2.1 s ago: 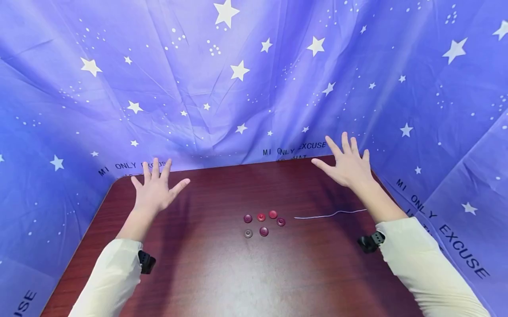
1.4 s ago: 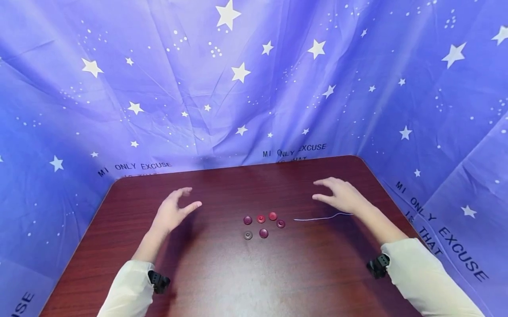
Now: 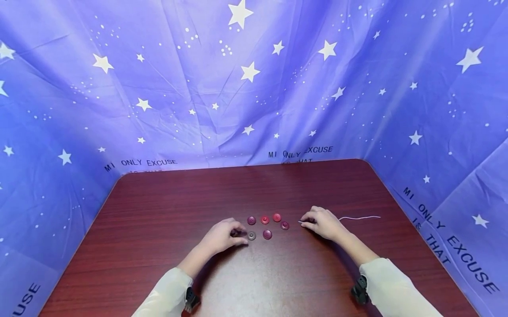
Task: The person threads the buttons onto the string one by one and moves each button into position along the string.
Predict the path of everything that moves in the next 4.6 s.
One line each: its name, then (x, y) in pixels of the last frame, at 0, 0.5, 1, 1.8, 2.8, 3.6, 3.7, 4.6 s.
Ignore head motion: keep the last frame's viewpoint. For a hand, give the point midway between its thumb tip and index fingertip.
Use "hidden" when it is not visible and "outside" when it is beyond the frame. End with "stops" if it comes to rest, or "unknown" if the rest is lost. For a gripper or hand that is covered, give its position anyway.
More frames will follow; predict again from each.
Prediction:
thin lavender string: (341, 218) (339, 220) (338, 219) (334, 218) (334, 221) (328, 221) (327, 221) (319, 222)
gray button: (252, 236) (251, 235) (252, 234) (251, 231) (245, 216) (251, 212) (252, 211) (258, 212)
left hand: (250, 239) (254, 238) (256, 238) (256, 235) (251, 218) (254, 214) (254, 214) (259, 214)
right hand: (306, 225) (305, 223) (304, 222) (299, 218) (294, 217) (284, 215) (283, 215) (274, 217)

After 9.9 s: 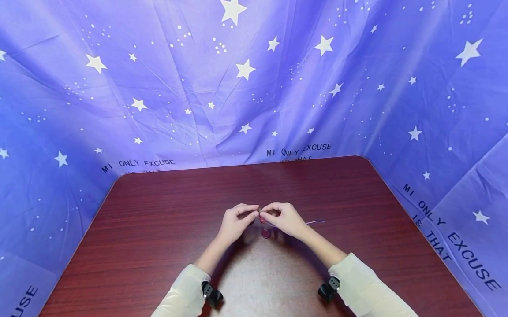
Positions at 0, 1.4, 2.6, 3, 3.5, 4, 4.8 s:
thin lavender string: (309, 223) (309, 223) (275, 218) (269, 215) (271, 213) (274, 213) (283, 211)
gray button: (260, 212) (260, 212) (267, 215) (271, 213) (275, 211) (278, 210) (286, 209)
right hand: (264, 215) (263, 215) (272, 219) (274, 217) (279, 215) (282, 214) (290, 213)

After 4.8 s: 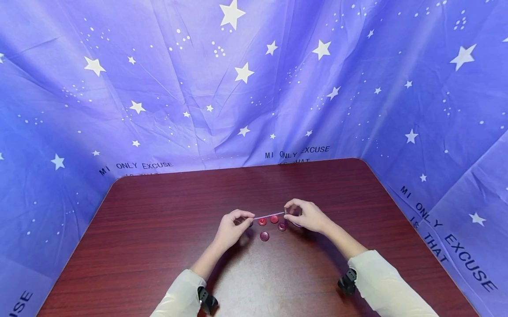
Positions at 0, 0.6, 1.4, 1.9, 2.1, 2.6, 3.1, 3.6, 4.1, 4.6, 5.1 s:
thin lavender string: (282, 213) (287, 212) (291, 212) (291, 213) (291, 213) (291, 215) (290, 215) (290, 216) (291, 216) stops
gray button: (285, 211) (290, 210) (298, 210) (302, 210) (305, 210) (308, 209) (312, 210) (316, 210) (316, 211) (313, 214) hidden
right hand: (289, 215) (294, 214) (302, 212) (306, 212) (308, 212) (312, 212) (315, 213) (320, 213) (323, 214) (321, 210) (308, 207)

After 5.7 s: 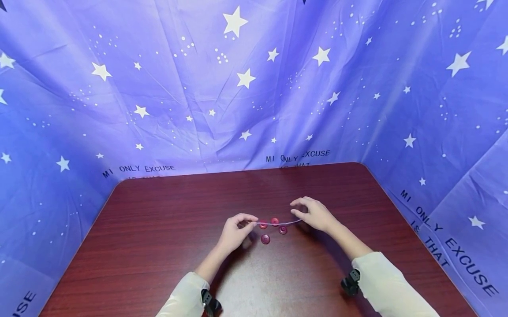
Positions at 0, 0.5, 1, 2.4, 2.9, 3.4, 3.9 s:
thin lavender string: (293, 222) (286, 224) (279, 226) (304, 219) (306, 219) (306, 219) (289, 233)
right hand: (296, 210) (282, 214) (275, 217) (266, 226) (268, 227) (269, 226) (275, 222)

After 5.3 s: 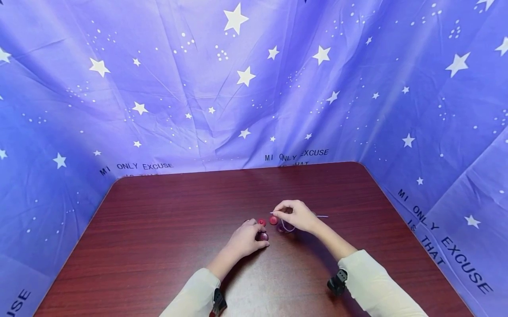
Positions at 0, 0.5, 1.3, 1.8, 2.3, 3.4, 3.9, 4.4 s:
thin lavender string: (290, 231) (289, 230) (289, 230) (288, 229) (287, 229) (305, 216) stops
dark purple button: (264, 237) (263, 236) (261, 232) (257, 226) (252, 220) (254, 218) (258, 217) (261, 217)
left hand: (270, 241) (270, 242) (269, 235) (263, 229) (258, 222) (257, 220) (261, 219) (263, 219)
right hand: (278, 215) (277, 215) (275, 216) (275, 216) (274, 217) (268, 220) stops

